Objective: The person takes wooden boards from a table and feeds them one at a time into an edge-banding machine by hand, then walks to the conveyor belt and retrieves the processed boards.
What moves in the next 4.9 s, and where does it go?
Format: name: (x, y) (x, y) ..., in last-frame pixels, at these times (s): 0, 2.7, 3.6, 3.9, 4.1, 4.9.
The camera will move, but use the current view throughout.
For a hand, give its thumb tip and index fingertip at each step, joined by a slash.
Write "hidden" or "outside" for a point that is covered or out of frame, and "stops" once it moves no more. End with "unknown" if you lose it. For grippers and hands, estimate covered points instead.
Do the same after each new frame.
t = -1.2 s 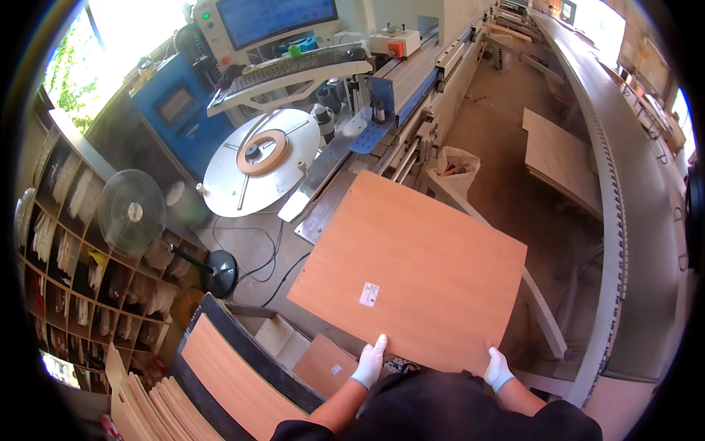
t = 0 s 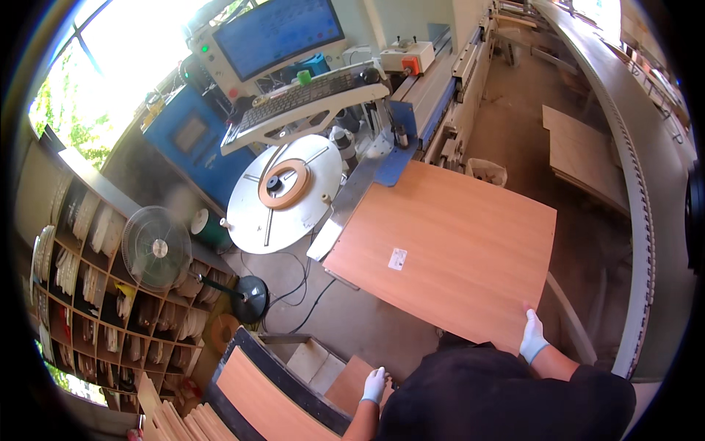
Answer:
left hand: (381, 365)/(385, 367) outside outside outside outside outside
right hand: (526, 302)/(518, 303) (456, 313)/(459, 312) (399, 373)/(399, 370) (402, 371)/(405, 363) (378, 385)/(382, 380) (370, 411)/(369, 412)

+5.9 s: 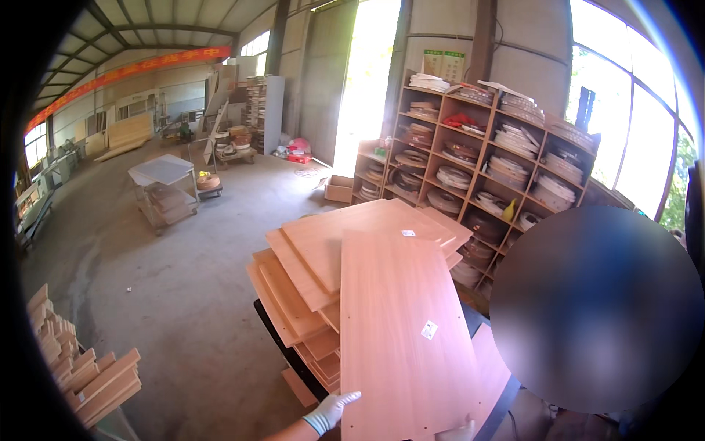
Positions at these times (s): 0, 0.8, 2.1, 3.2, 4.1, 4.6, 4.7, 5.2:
large wooden board with label and drill holes: (402, 331) (460, 400) hidden (605, 432) hidden hidden hidden hidden
left hand: (358, 390)/(362, 388) (392, 397)/(399, 394) outside (572, 412)/(577, 399) (575, 417)/(581, 409) (570, 420)/(576, 410) (571, 422)/(577, 413) (556, 423)/(560, 413)
right hand: (454, 419)/(449, 411) outside unknown

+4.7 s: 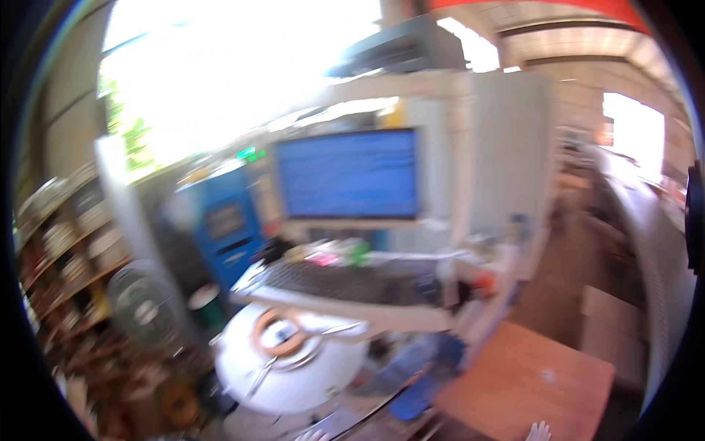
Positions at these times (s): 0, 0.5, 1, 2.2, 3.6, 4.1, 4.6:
large wooden board with label and drill holes: (529, 386) hidden hidden hidden (590, 232) stops
left hand: outside/(327, 435) outside unknown
right hand: (524, 439)/(537, 423) outside/(335, 440) (344, 427)/(353, 415) outside outside outside unknown

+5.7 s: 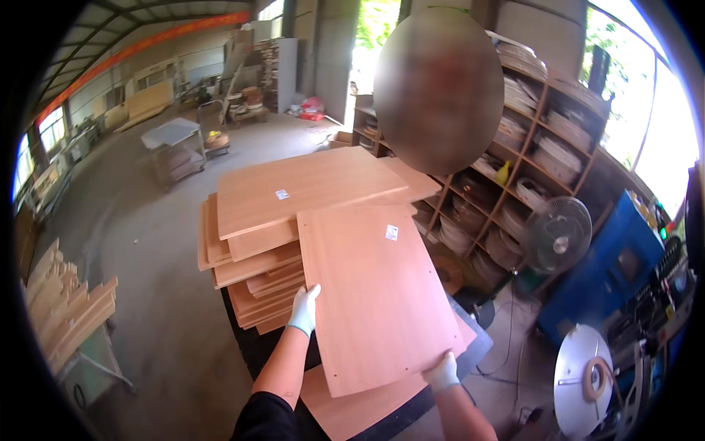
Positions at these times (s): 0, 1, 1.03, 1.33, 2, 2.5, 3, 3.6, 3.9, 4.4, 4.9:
medium wooden board with label and drill holes: (374, 295) outside outside outside outside outside outside hidden hidden hidden hidden
left hand: (324, 279)/(330, 279) outside outside outside outside (517, 420)/(517, 417) (544, 434)/(537, 431) (540, 440)/(538, 439) (511, 434)/(515, 420) (349, 432)/(345, 404) unknown

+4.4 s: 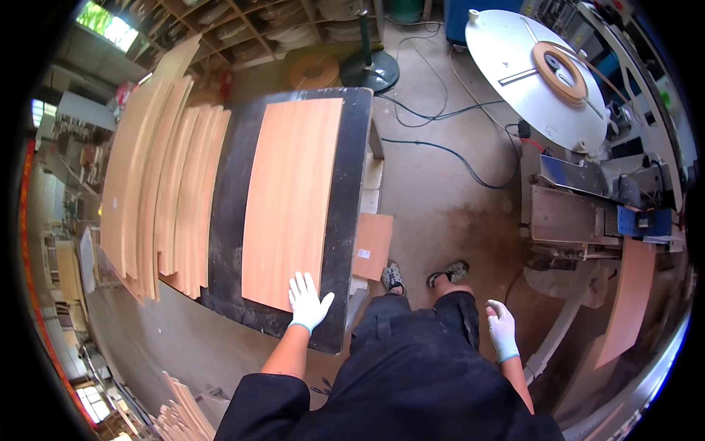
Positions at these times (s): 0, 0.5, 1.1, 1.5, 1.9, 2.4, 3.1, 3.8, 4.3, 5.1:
right hand: (489, 306)/(490, 300) (491, 315)/(487, 311) (469, 321)/(466, 318) (476, 344)/(474, 341) (450, 392)/(443, 391) outside outside outside outside outside

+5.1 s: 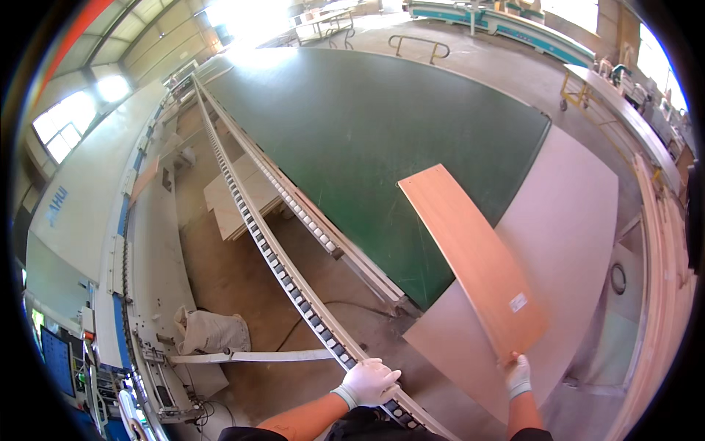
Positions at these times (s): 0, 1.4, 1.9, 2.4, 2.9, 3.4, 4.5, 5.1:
long narrow wooden board with label: (479, 259) (360, 357) (374, 366) (305, 398) (233, 424) (223, 414) (192, 355) (173, 313)
long metal roller support rail: (253, 226) (239, 200) (239, 200) (239, 200) (239, 200) (239, 200) (239, 200) hidden
left hand: (395, 383)/(397, 372) (270, 398)/(277, 389) (276, 407)/(288, 403) (223, 414)/(235, 415) outside outside (169, 386)/(174, 379) (240, 415)/(248, 417)
right hand: (519, 348)/(516, 340) (456, 321)/(449, 316) (475, 269)/(485, 255) (431, 330)/(434, 325) (297, 368)/(306, 368) (263, 364)/(274, 362) (207, 315)/(210, 319) (216, 310)/(219, 319)

